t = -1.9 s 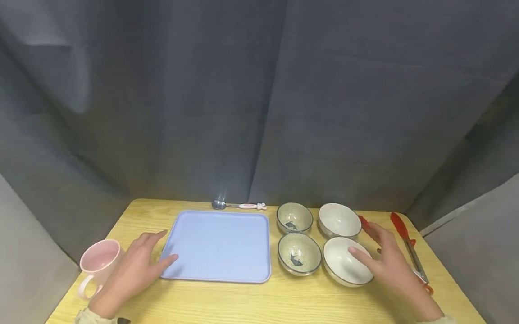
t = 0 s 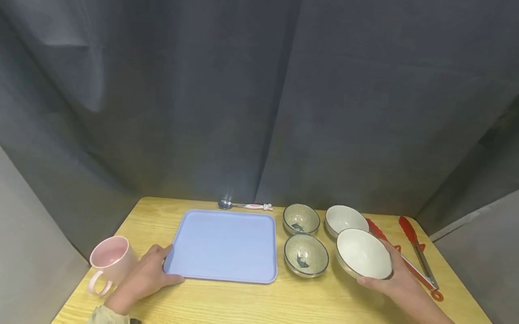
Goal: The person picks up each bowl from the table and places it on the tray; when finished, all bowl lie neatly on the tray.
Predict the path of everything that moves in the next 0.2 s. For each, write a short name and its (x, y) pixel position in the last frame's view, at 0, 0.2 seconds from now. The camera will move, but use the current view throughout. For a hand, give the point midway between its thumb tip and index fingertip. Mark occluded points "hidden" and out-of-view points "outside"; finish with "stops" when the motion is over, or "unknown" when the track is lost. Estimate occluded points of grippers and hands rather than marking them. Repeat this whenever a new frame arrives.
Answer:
white bowl with dark rim: (364, 255) (341, 235)
right hand: (372, 253) (350, 235)

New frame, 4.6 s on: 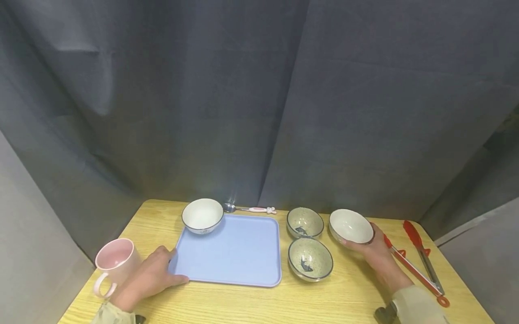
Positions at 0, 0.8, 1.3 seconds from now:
white bowl with dark rim: (351, 228) (351, 228) (352, 217)

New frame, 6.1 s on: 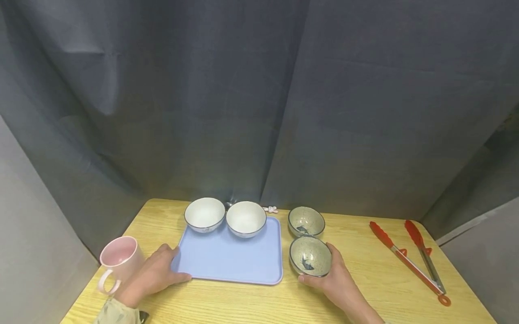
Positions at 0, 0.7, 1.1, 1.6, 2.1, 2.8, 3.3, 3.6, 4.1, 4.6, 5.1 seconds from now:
beige bowl with fish pattern: (311, 258) (278, 247) (219, 247) (194, 251) stops
left hand: (194, 258) (194, 258) (195, 260) (192, 268) stops
right hand: (320, 257) (288, 246) (232, 245) (208, 248) (208, 248) (240, 226) (302, 203) (319, 209) (319, 214) (316, 221) (315, 222)

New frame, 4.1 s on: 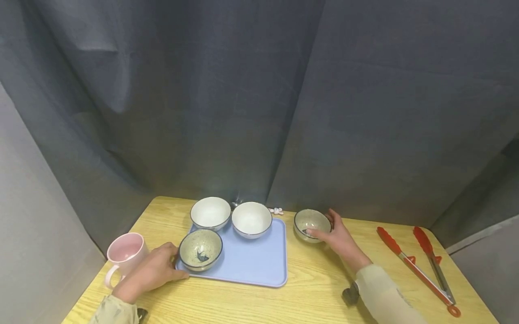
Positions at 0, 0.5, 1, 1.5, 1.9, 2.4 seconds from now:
beige bowl with fish pattern: (312, 226) (312, 226) (312, 226) (299, 232) (271, 245) (248, 255)
right hand: (326, 217) (322, 224) (321, 225) (308, 232) (282, 244) (259, 253)

